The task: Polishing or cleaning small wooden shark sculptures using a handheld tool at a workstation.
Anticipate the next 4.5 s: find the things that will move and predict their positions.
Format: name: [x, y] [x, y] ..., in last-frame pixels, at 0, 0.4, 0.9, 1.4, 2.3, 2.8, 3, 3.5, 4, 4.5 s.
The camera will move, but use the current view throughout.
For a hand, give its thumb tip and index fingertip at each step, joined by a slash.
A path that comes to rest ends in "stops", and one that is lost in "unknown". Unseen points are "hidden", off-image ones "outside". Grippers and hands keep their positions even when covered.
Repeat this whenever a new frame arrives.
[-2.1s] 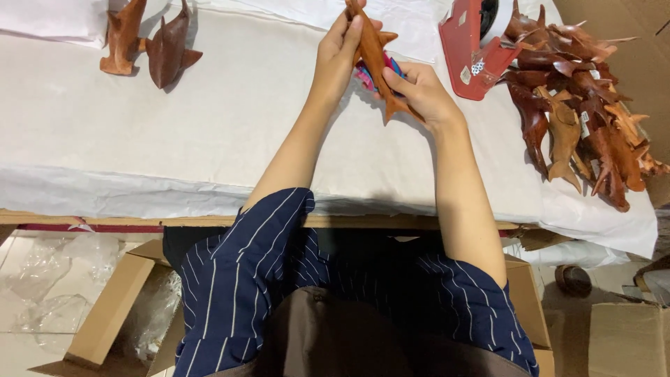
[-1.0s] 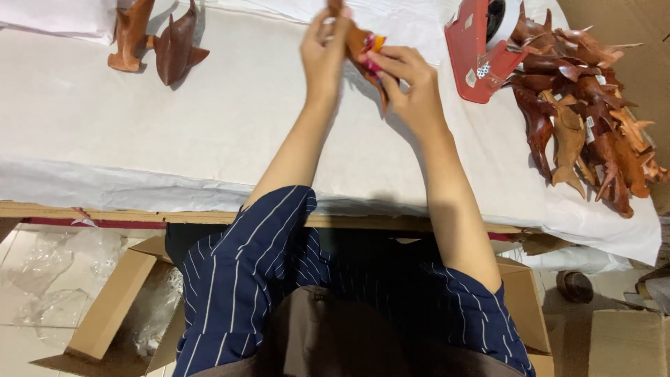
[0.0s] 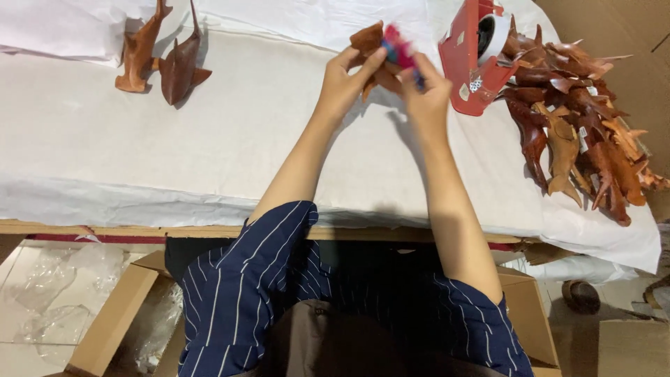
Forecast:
light brown wooden hammerhead shark: [381, 69] [378, 69] [371, 67] [356, 78] [353, 56] [361, 65] [361, 64] [395, 66] stops
pink and blue polishing cloth: [399, 50] [408, 72] [427, 51] [359, 58] [375, 66] [377, 79] [379, 77] [437, 61] [437, 56] [435, 54]
left hand: [383, 52]/[384, 48] [376, 46]/[386, 34] [359, 36]/[366, 29] [342, 29]/[346, 55] [372, 39]/[360, 57] [361, 38]/[352, 64] [361, 37]/[350, 64] [391, 59]/[392, 38] [403, 68]/[397, 45] [395, 58]/[398, 41]
right hand: [405, 65]/[394, 59] [392, 73]/[399, 65] [427, 54]/[427, 42] [377, 70]/[366, 49] [380, 77]/[373, 54] [377, 80]/[377, 67] [386, 84]/[376, 66] [424, 58]/[425, 55] [428, 57]/[426, 50] [426, 56]/[421, 43]

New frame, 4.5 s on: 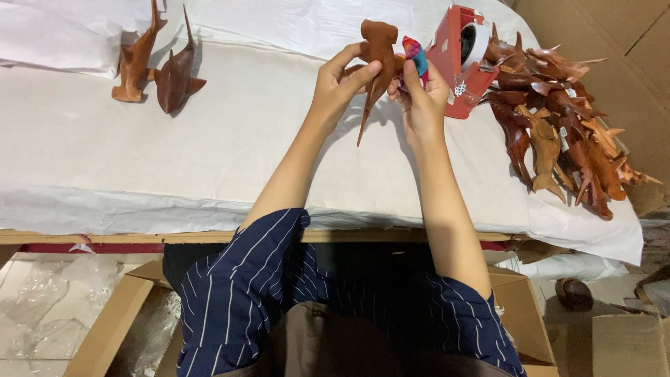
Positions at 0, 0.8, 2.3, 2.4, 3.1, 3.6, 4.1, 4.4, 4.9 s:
light brown wooden hammerhead shark: [380, 69] [358, 77] [328, 57] [326, 56] [321, 56] [320, 56] [318, 52] [318, 53] [347, 48]
pink and blue polishing cloth: [416, 60] [376, 66] [344, 137] [351, 161] [347, 179] [345, 174] [332, 167] [345, 220] [396, 57]
left hand: [377, 64]/[380, 49] [360, 51]/[366, 64] [313, 32]/[330, 40] [311, 32]/[329, 40] [302, 31]/[323, 40] [302, 33]/[321, 40] [295, 25]/[315, 29] [297, 27]/[320, 35] [335, 37]/[327, 24]
right hand: [407, 62]/[403, 50] [379, 73]/[378, 49] [344, 137]/[341, 135] [354, 155]/[348, 159] [362, 188]/[332, 170] [339, 180]/[331, 175] [333, 175]/[322, 165] [364, 200]/[346, 231] [397, 55]/[402, 41]

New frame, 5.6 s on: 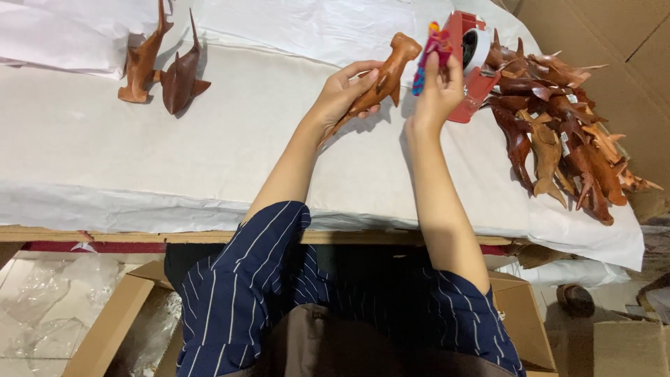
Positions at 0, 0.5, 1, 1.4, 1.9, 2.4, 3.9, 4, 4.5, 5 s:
light brown wooden hammerhead shark: [381, 86] [389, 96] [390, 98] [377, 87] [384, 92] [385, 91] [378, 84] [379, 86] [369, 71] [367, 71]
pink and blue polishing cloth: [433, 54] [411, 61] [428, 60] [398, 74] [400, 71] [411, 67] [402, 66] [399, 67] [365, 79] [365, 84]
left hand: [379, 73]/[386, 68] [391, 89]/[395, 76] [392, 93]/[394, 79] [386, 92]/[378, 56] [390, 106]/[386, 67] [395, 91]/[383, 55] [373, 102]/[380, 67] [375, 102]/[386, 70] [368, 88]/[371, 57] [357, 90]/[363, 53]
right hand: [433, 54]/[440, 49] [430, 51]/[407, 53] [439, 53]/[430, 80] [392, 66]/[394, 67] [399, 65]/[406, 70] [411, 68]/[406, 43] [399, 67]/[398, 54] [394, 67]/[393, 54] [379, 85]/[362, 74] [368, 89]/[356, 79]

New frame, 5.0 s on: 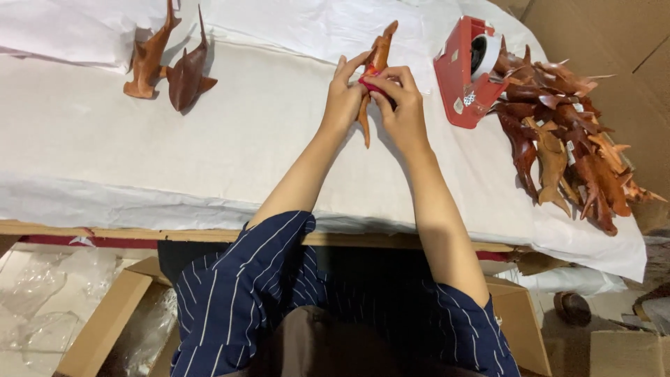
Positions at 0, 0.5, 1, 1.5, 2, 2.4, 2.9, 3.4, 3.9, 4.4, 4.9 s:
light brown wooden hammerhead shark: [375, 69] [356, 54] [372, 61] [319, 48] [319, 52] [314, 53] [319, 55] [310, 53] [339, 50] [338, 50] [370, 61]
pink and blue polishing cloth: [373, 83] [364, 114] [393, 79] [368, 104] [369, 94] [392, 87] [358, 93] [409, 69] [381, 98] [381, 98] [432, 68]
left hand: [364, 89]/[371, 51] [348, 63]/[332, 51] [376, 70]/[365, 47] [327, 48]/[301, 34] [339, 49]/[308, 36] [339, 51]/[292, 35] [337, 49]/[311, 41] [306, 39]/[296, 38] [348, 48]/[329, 29] [345, 47]/[326, 27] [369, 58]/[367, 45]
right hand: [376, 88]/[364, 77] [356, 115]/[348, 110] [385, 80]/[382, 65] [376, 104]/[364, 102] [372, 82]/[366, 69] [380, 79]/[382, 75] [356, 93]/[349, 85] [412, 64]/[410, 55] [385, 79]/[370, 84] [380, 83]/[372, 92] [437, 60]/[448, 41]

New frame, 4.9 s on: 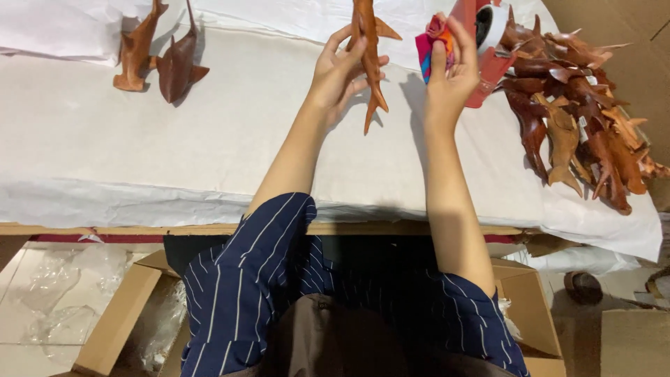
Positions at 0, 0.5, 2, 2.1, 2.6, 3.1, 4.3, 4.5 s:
light brown wooden hammerhead shark: [367, 44] [391, 50] [364, 37] [360, 33] [379, 36] [402, 47] [396, 47] [390, 44]
pink and blue polishing cloth: [433, 48] [414, 62] [380, 66] [368, 68] [445, 47] [419, 55] [417, 53] [384, 91]
left hand: [366, 41]/[364, 27] [398, 61]/[394, 24] [369, 41]/[350, 10] [363, 38]/[346, 9] [388, 56]/[369, 18] [406, 75]/[395, 28] [388, 66]/[389, 49] [385, 60]/[382, 43]
right hand: [439, 40]/[450, 18] [415, 46]/[406, 41] [385, 59]/[377, 48] [375, 66]/[363, 65] [455, 40]/[464, 25] [425, 44]/[414, 42] [425, 45]/[429, 33] [379, 67]/[372, 68]

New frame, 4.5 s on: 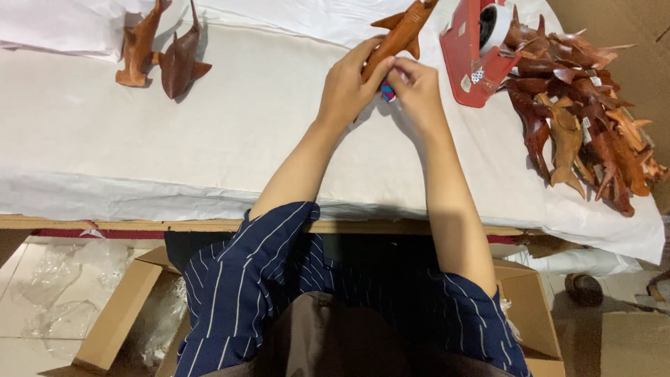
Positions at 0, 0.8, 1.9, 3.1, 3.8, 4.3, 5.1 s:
light brown wooden hammerhead shark: [396, 42] [399, 45] [404, 42] [400, 35] [393, 50] [386, 52] [387, 55]
pink and blue polishing cloth: [388, 90] [410, 65] [455, 42] [467, 61] [434, 44] [410, 45] [397, 45]
left hand: [391, 58]/[388, 41] [398, 66]/[390, 41] [387, 54]/[388, 25] [381, 53]/[383, 20] [380, 65]/[380, 52] [379, 63]/[379, 44] [382, 67]/[391, 41]
right hand: [384, 65]/[377, 67] [421, 46]/[414, 59] [465, 38]/[454, 42] [491, 48]/[457, 54] [432, 52]/[433, 40] [428, 58]/[418, 33] [408, 49]/[402, 37]

